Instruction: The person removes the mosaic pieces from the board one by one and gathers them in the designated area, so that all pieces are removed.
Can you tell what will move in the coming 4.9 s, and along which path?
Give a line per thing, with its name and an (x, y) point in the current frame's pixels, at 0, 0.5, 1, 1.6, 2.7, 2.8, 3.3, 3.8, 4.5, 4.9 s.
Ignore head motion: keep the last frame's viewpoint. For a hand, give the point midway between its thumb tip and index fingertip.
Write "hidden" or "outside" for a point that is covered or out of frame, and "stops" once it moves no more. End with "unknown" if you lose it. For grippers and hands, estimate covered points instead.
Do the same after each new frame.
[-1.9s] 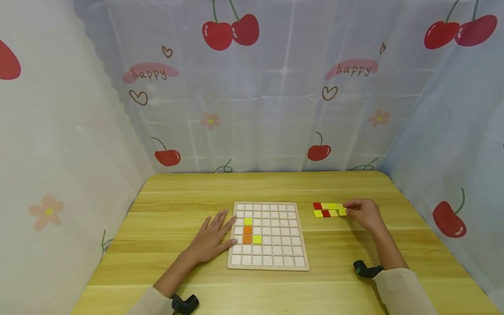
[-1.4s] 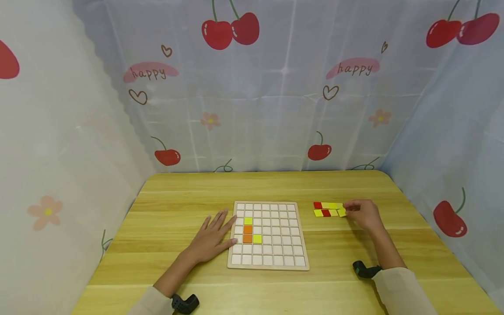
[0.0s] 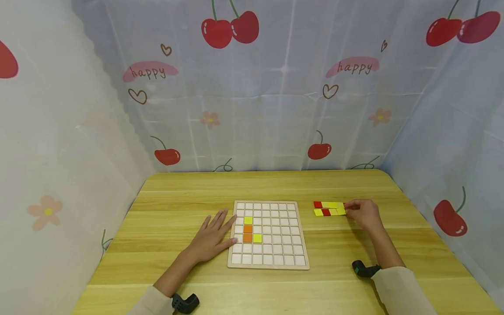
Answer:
right hand: (348, 210) (347, 207) (345, 202) (329, 203) (286, 222) (282, 224) (266, 234) (260, 238) stops

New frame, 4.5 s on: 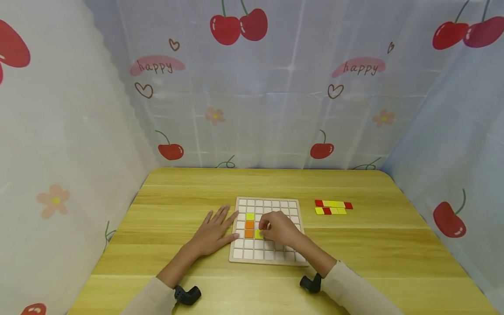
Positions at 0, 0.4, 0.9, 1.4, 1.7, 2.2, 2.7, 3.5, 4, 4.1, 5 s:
yellow square mosaic tile: (259, 234) (259, 234) (270, 226) (280, 218) (289, 211) (304, 202) (319, 197) (332, 195) (339, 196) (341, 197) (352, 205)
right hand: (263, 233) (263, 232) (274, 224) (285, 217) (293, 210) (308, 200) (323, 194) (337, 192) (344, 192) (346, 193) (357, 202)

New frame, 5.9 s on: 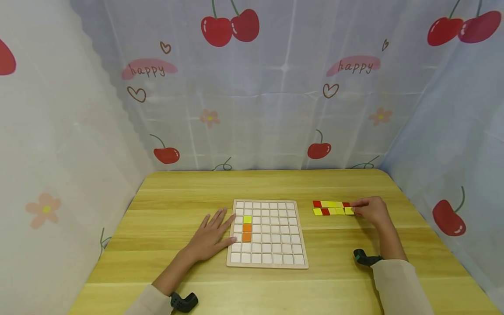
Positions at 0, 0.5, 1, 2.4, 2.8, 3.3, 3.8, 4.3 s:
right hand: (355, 208) (354, 208) (354, 208) (327, 195) (307, 202) (285, 213) (269, 219) (257, 221)

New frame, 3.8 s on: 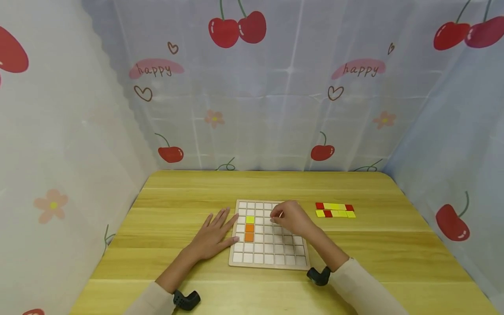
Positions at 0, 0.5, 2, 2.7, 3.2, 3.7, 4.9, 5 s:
yellow square mosaic tile: (250, 220) (250, 220) (250, 219) (250, 219) (259, 214) (272, 214) (308, 210) (310, 209)
right hand: (272, 220) (260, 221) (254, 217) (254, 216) (262, 212) (275, 212) (313, 206) (315, 206)

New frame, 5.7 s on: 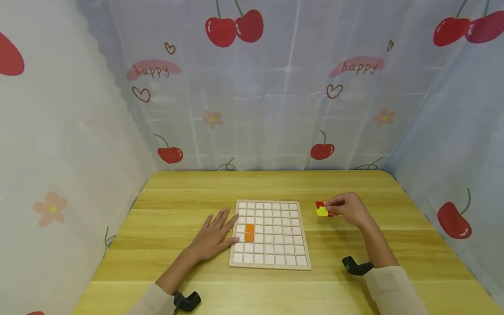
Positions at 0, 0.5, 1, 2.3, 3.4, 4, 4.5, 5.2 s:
yellow square mosaic tile: (323, 212) (326, 215) (327, 222) stops
right hand: (328, 207) (331, 213) (331, 218) (330, 219) (317, 210) (297, 220) (279, 226) (261, 230)

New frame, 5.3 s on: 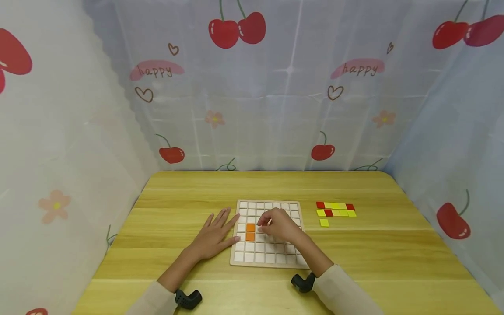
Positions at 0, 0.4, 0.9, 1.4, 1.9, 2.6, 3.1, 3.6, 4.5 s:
orange square mosaic tile: (250, 227) (250, 227) (250, 227) (250, 227) (252, 228) (266, 227) (278, 224) (292, 216) (317, 209)
right hand: (260, 229) (256, 228) (256, 227) (255, 225) (256, 225) (269, 226) (281, 223) (296, 215) (322, 206)

